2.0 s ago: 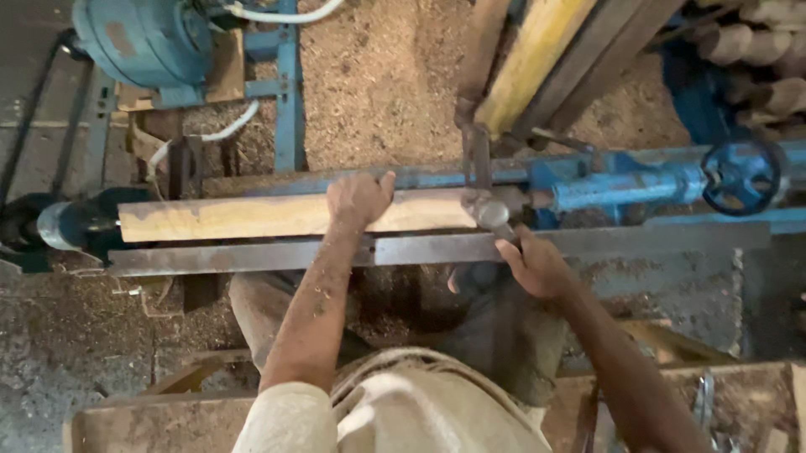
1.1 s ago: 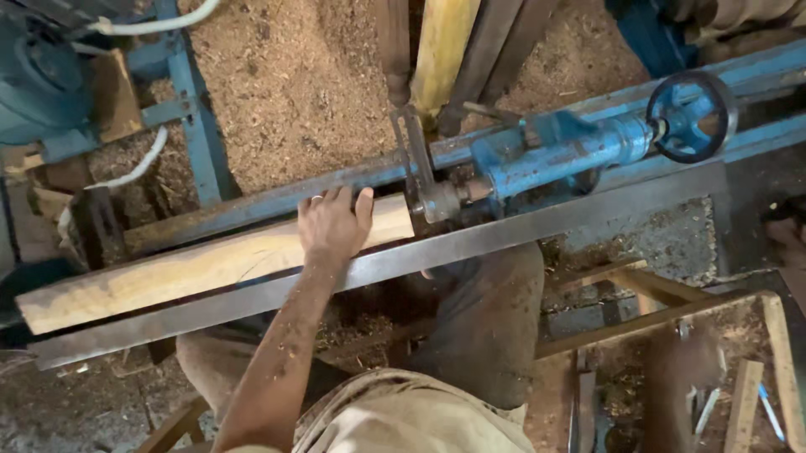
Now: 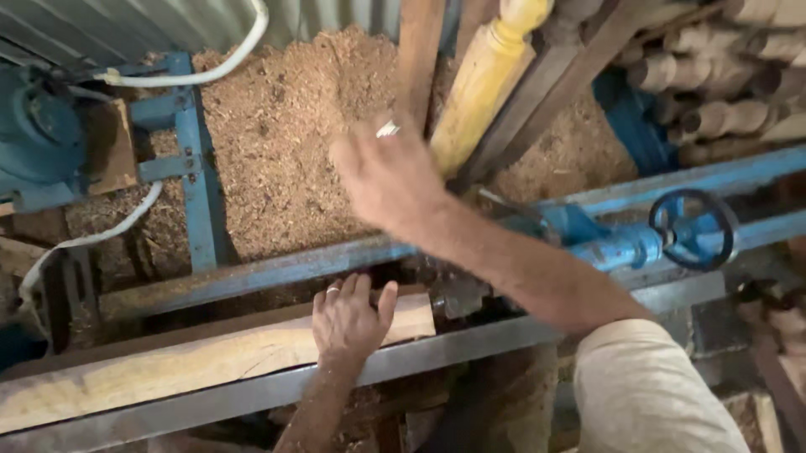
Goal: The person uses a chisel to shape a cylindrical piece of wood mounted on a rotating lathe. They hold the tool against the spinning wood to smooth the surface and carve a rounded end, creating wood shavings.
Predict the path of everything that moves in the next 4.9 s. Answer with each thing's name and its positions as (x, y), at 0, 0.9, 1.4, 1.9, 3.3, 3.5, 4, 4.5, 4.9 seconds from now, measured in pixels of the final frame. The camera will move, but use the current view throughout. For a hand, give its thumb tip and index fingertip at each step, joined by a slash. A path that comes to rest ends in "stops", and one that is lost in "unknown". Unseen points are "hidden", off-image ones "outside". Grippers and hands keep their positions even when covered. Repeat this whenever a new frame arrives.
pale wooden blank: (214, 361) (190, 376) (273, 367) stops
flat steel turning chisel: hidden hidden hidden hidden hidden (552, 419) (552, 419) (552, 419) (543, 447)
dark steel chisel: hidden hidden hidden hidden hidden hidden hidden outside (553, 451)
reddish file with pink end: hidden hidden hidden hidden (550, 394) (550, 394) outside outside outside
left hand: (389, 286)/(365, 292) (333, 296)/(308, 312) (176, 433)/(167, 435) outside (138, 356)/(160, 342) (145, 337)/(139, 330) outside outside outside
right hand: (376, 160)/(378, 154) (502, 149)/(516, 142) (472, 336)/(477, 329) (457, 405)/(467, 420) outside outside outside outside outside

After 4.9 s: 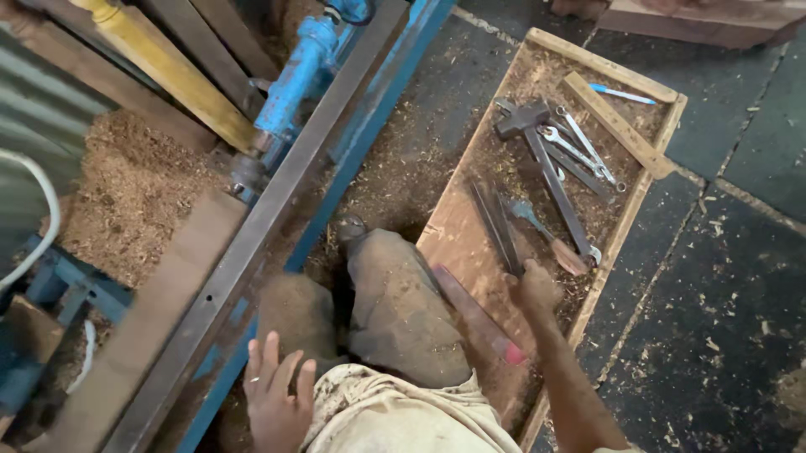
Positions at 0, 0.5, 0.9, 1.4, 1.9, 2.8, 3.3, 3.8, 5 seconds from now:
flat steel turning chisel: (491, 233) (490, 243) (357, 238) (341, 281) (334, 273) (333, 267) (331, 269) (333, 271) (340, 258)
left hand: (313, 363)/(300, 352) (448, 280)/(451, 273) (383, 282)/(399, 271) (293, 284)/(294, 256) (291, 269)/(287, 246) (286, 266)/(282, 244) (284, 270)/(277, 245) (289, 270)/(284, 238) (303, 243)/(301, 223)
right hand: (505, 276)/(527, 270) (524, 264)/(530, 276) (404, 295)/(397, 291) (378, 311)/(379, 316) (370, 298)/(369, 297) (368, 294)/(358, 271) (365, 297)/(355, 275) (359, 303)/(350, 278) (361, 290)/(359, 265)

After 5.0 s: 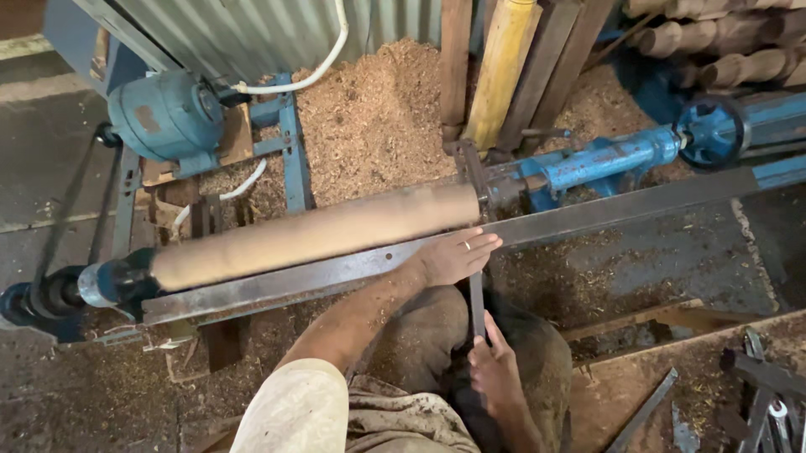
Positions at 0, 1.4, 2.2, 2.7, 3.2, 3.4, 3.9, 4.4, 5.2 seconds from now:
flat steel turning chisel: (477, 296) (494, 289) (480, 294) (461, 319) (490, 296) (488, 297) (478, 298) (490, 298) (480, 300)
left hand: (475, 265)/(489, 252) (477, 258)/(488, 243) (477, 264)/(500, 245) (453, 340)/(485, 319) (476, 268)/(497, 253) (476, 268)/(496, 253) (474, 267)/(496, 251) (468, 269)/(486, 251) (462, 272)/(485, 258)
right hand: (479, 338)/(487, 315) (514, 329)/(510, 304) (476, 335)/(486, 311) (480, 353)/(475, 337) (507, 336)/(502, 316) (503, 335)/(498, 314) (475, 333)/(479, 313) (523, 329)/(504, 312) (491, 335)/(488, 313)

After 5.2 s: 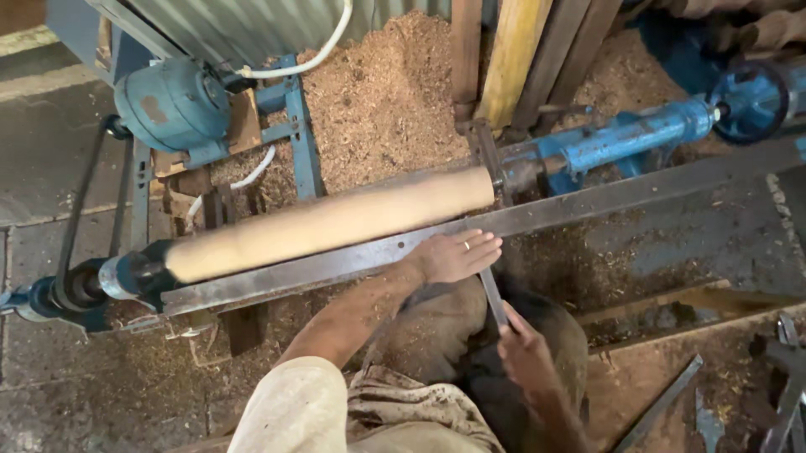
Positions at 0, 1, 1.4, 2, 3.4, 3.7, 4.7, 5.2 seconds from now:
flat steel turning chisel: (491, 289) (486, 289) (497, 286) (496, 279) (479, 292) (486, 289) (497, 293) (476, 313)
left hand: (473, 261)/(496, 247) (472, 263)/(497, 248) (470, 261)/(491, 247) (470, 260)/(488, 243) (472, 264)/(494, 249) (475, 263)/(494, 247) (483, 270)/(510, 252) (462, 311)/(475, 293)
right hand: (503, 324)/(500, 302) (490, 326)/(490, 302) (517, 324)/(510, 300) (518, 320)/(513, 296) (475, 330)/(480, 307) (486, 332)/(493, 306) (506, 333)/(506, 309) (489, 343)/(487, 319)

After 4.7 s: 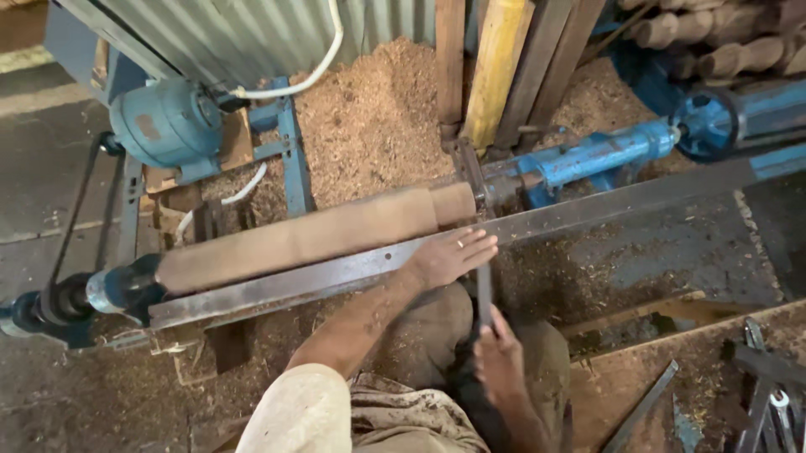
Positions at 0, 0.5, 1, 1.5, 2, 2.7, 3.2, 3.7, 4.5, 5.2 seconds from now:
flat steel turning chisel: (484, 289) (463, 310) (478, 287) (478, 284) (477, 281) (471, 283) (457, 285) (470, 284) (502, 270) (504, 272)
left hand: (469, 267)/(495, 249) (449, 306)/(462, 288) (448, 267)/(466, 249) (450, 260)/(463, 243) (450, 259)/(462, 241) (451, 261)/(462, 242) (450, 260)/(463, 242) (454, 260)/(463, 244) (457, 277)/(474, 250) (495, 286)/(498, 292)
right hand: (493, 328)/(493, 306) (476, 339)/(474, 316) (496, 327)/(491, 303) (500, 323)/(493, 297) (498, 320)/(491, 295) (487, 324)/(483, 301) (456, 327)/(462, 302) (479, 326)/(479, 301) (520, 316)/(517, 291) (493, 329)/(491, 325)

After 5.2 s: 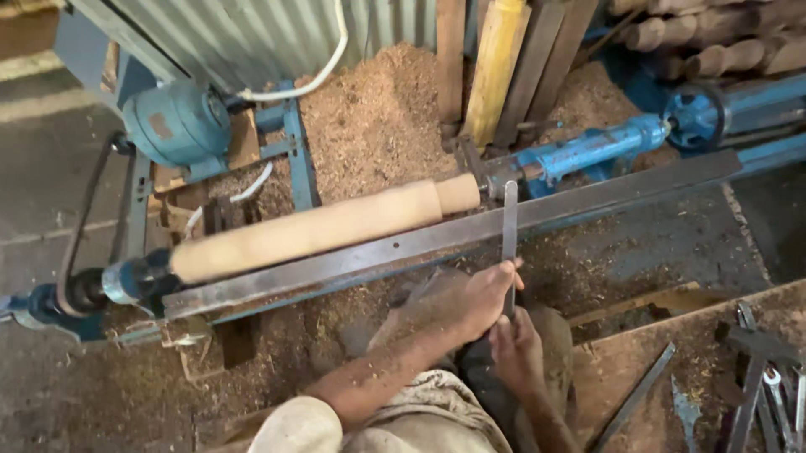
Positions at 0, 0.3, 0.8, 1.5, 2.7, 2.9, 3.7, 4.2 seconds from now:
flat steel turning chisel: (509, 258) (490, 278) (491, 271) (492, 267) (496, 259) (492, 263) (481, 271) (481, 268)
left hand: (501, 270)/(504, 277) (479, 257)/(502, 237) (473, 242)/(493, 226) (475, 239)/(489, 224) (471, 238)/(481, 221) (472, 238)/(481, 223) (470, 241)/(489, 223) (473, 237)/(491, 220)
right hand: (500, 312)/(498, 310) (495, 315)/(485, 317) (499, 305)/(498, 282) (503, 305)/(503, 283) (518, 295)/(512, 272) (513, 297)/(508, 279) (479, 306)/(484, 286) (479, 302)/(485, 282)

